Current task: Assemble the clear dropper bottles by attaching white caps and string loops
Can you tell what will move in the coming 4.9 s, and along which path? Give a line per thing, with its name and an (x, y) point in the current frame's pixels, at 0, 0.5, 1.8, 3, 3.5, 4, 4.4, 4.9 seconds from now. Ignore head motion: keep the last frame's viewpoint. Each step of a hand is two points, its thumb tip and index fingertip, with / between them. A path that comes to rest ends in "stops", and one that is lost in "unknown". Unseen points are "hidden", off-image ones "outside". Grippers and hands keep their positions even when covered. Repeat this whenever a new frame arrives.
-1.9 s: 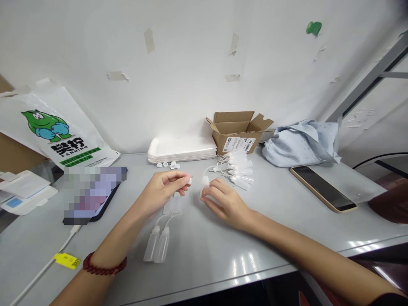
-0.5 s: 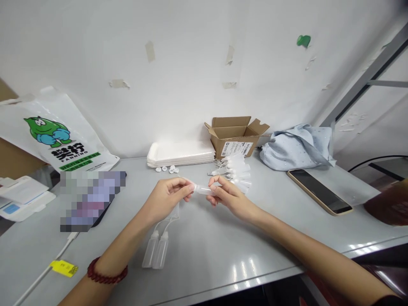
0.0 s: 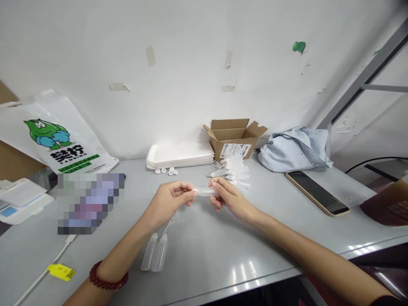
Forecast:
clear dropper bottle: (205, 192) (206, 192) (206, 191) (206, 194) (210, 183) (238, 188) (238, 191) (238, 191)
small white cap: (194, 192) (195, 192) (196, 193) (196, 194) (200, 186) (228, 181) (230, 185) (230, 185)
left hand: (199, 192)/(196, 193) (197, 187)/(195, 187) (200, 191)/(199, 207) (201, 195)/(198, 210) (188, 188)/(188, 189) (157, 176)/(163, 172) (159, 177)/(164, 174) (159, 179)/(163, 176)
right hand: (212, 182)/(211, 188) (213, 182)/(214, 188) (209, 190)/(206, 191) (211, 189)/(209, 194) (216, 179)/(215, 184) (238, 178)/(233, 177) (245, 182)/(246, 179) (243, 184)/(249, 183)

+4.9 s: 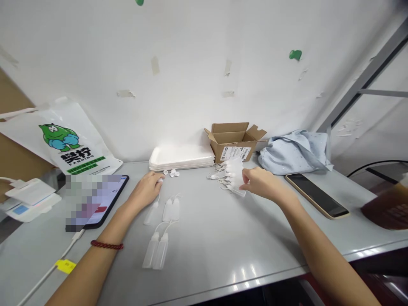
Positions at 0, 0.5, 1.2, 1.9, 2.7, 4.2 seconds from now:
clear dropper bottle: (175, 209) (175, 209) (175, 209) (183, 201) (195, 197) (203, 194)
small white cap: (161, 179) (164, 181) (163, 183) (170, 184) (190, 193) (196, 191)
left hand: (161, 181)/(165, 178) (166, 183)/(166, 181) (167, 184)/(165, 185) (176, 185)/(173, 186) (193, 195)/(194, 198) (200, 191)/(198, 202)
right hand: (243, 187)/(248, 185) (238, 194)/(244, 192) (221, 194)/(225, 193) (180, 222)/(184, 215) (205, 210)/(197, 211) (207, 186)/(208, 190)

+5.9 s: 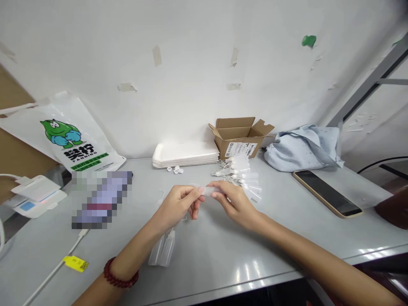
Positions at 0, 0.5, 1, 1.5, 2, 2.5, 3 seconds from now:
clear dropper bottle: (209, 191) (210, 195) (209, 196) (211, 199) (236, 176) (253, 193) (253, 195)
small white cap: (202, 190) (204, 193) (211, 185) (218, 179) (224, 173) hidden hidden
left hand: (206, 187)/(202, 205) (206, 193)/(204, 205) (207, 194)/(200, 212) (207, 198)/(195, 212) (168, 179)/(169, 183) (171, 177)/(181, 172) (175, 179)/(180, 178)
right hand: (213, 192)/(206, 190) (211, 189)/(216, 201) (210, 193)/(212, 205) (210, 192)/(223, 206) (230, 173)/(230, 174) (243, 175)/(244, 172) (242, 181)/(243, 179)

